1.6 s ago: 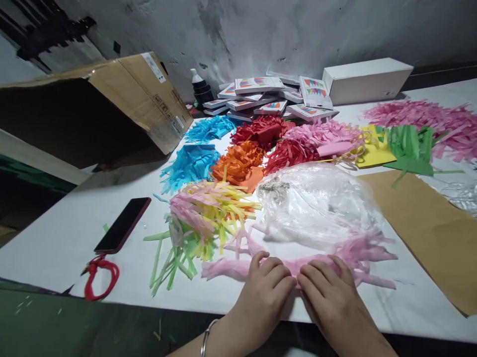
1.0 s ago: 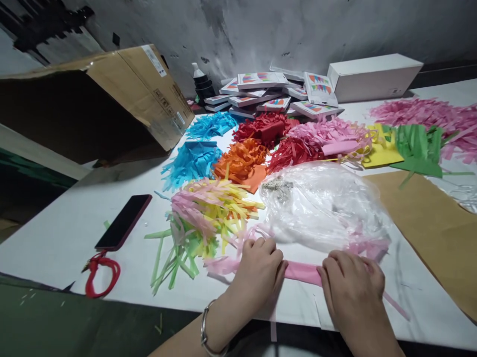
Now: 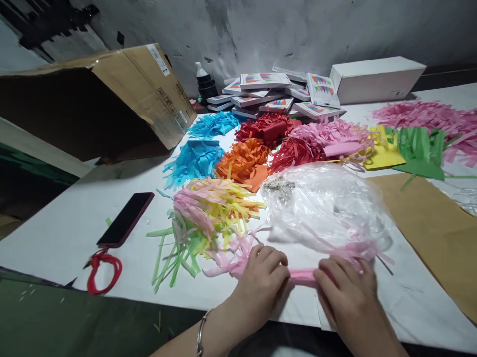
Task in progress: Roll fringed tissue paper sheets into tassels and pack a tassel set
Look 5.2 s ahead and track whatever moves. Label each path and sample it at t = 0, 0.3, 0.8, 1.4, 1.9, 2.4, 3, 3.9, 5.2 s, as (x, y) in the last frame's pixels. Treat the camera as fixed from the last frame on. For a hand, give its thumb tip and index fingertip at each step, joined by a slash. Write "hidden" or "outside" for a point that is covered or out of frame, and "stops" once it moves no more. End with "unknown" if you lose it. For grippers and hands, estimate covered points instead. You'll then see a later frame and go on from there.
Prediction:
pink fringed tissue tassel: (301, 275) (296, 276) (300, 277) (297, 277) (294, 277) (293, 275) (305, 283) (306, 303) (309, 321)
left hand: (290, 274)/(290, 279) (292, 278)/(292, 284) (281, 272)/(282, 280) (288, 275)/(295, 279) (289, 274)/(290, 283) (290, 274)/(293, 283) (290, 276)/(292, 285) (315, 313)/(314, 319) (331, 323)/(317, 319)
right hand: (323, 277)/(316, 276) (314, 284)/(301, 284) (324, 271)/(326, 285) (305, 279)/(301, 287) (303, 279)/(301, 292) (304, 277)/(300, 294) (329, 287)/(320, 292) (332, 319)/(306, 305) (329, 325)/(319, 315)

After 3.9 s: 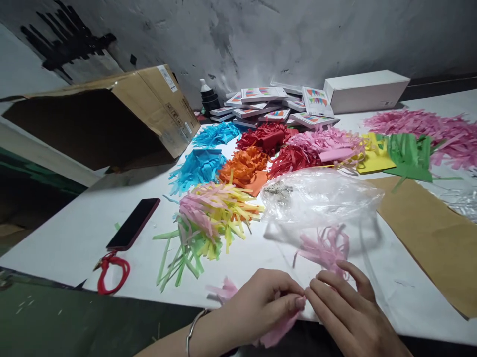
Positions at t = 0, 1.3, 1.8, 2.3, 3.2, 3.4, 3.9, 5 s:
pink fringed tissue tassel: (302, 296) (301, 306) (296, 298) (311, 274) (329, 246) (328, 248) (321, 255) (312, 300)
left hand: (309, 304)/(310, 311) (321, 307)/(311, 309) (307, 306)/(313, 309) (322, 231)/(326, 214) (317, 198)/(318, 203) (318, 195)/(323, 199) (326, 223)/(322, 214) (315, 292)/(304, 276)
right hand: (324, 307)/(301, 297) (322, 313)/(312, 304) (316, 305)/(306, 295) unknown

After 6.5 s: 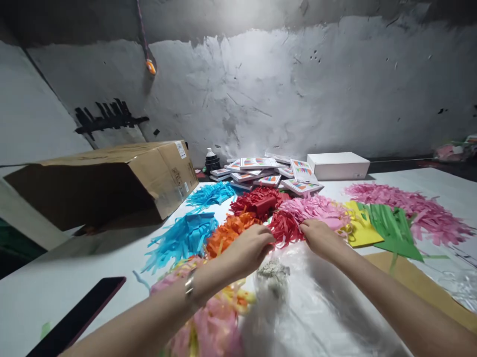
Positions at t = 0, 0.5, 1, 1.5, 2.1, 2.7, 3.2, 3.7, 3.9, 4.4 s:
stack of red fringed tissue sheets: (258, 202) (267, 200) (261, 254) outside outside outside outside outside outside outside
left hand: (271, 246)/(276, 250) (266, 189)/(264, 184) (251, 215)/(249, 210) outside outside outside outside outside outside outside
right hand: (299, 239)/(299, 232) (305, 236)/(305, 229) (304, 267)/(294, 271) (261, 278)/(262, 265) outside outside outside outside outside outside

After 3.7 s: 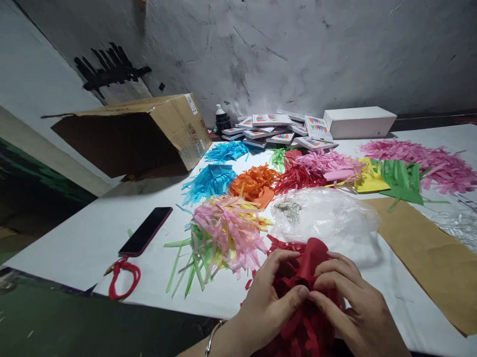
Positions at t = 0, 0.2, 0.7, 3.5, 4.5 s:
stack of red fringed tissue sheets: (300, 300) (299, 302) (301, 299) (283, 167) (283, 167)
left hand: (307, 288)/(301, 258) (299, 283)/(304, 261) (291, 277)/(311, 279) (384, 334)/(352, 305) (298, 262)/(299, 250)
right hand: (315, 286)/(317, 297) (318, 282)/(324, 295) (325, 270)/(312, 264) (388, 295)/(384, 266) (402, 320)/(366, 291)

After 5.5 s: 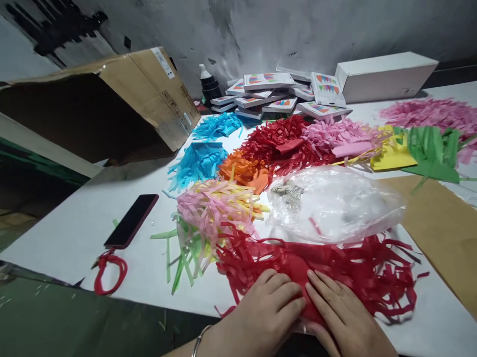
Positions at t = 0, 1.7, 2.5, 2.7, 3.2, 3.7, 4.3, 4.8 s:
single red fringed tissue sheet: (306, 278) (319, 272) (308, 275) (307, 274) (310, 273) (300, 277) (307, 283) (304, 280)
left hand: (302, 316)/(307, 305) (303, 301)/(319, 297) (287, 261)/(287, 276) (291, 251)/(286, 268) (291, 246)/(288, 262) (261, 241)/(269, 229) (289, 279)/(295, 284) (288, 263)/(286, 271)
right hand: (317, 315)/(307, 288) (351, 319)/(339, 291) (338, 282)/(321, 281) (323, 265)/(322, 268) (337, 268)/(323, 253) (322, 273)/(308, 270) (327, 289)/(316, 290) (324, 283)/(311, 275)

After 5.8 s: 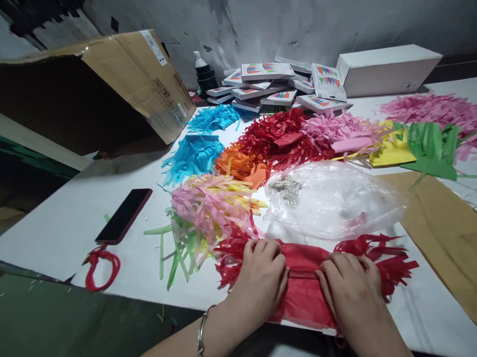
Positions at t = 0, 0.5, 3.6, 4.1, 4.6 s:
single red fringed tissue sheet: (303, 278) (299, 278) (328, 293) (314, 273) (349, 254)
left hand: (284, 265)/(284, 270) (292, 273)/(294, 279) (392, 332)/(356, 305) (358, 311)/(359, 315) unknown
right hand: (323, 266)/(322, 274) (309, 274)/(306, 286) unknown

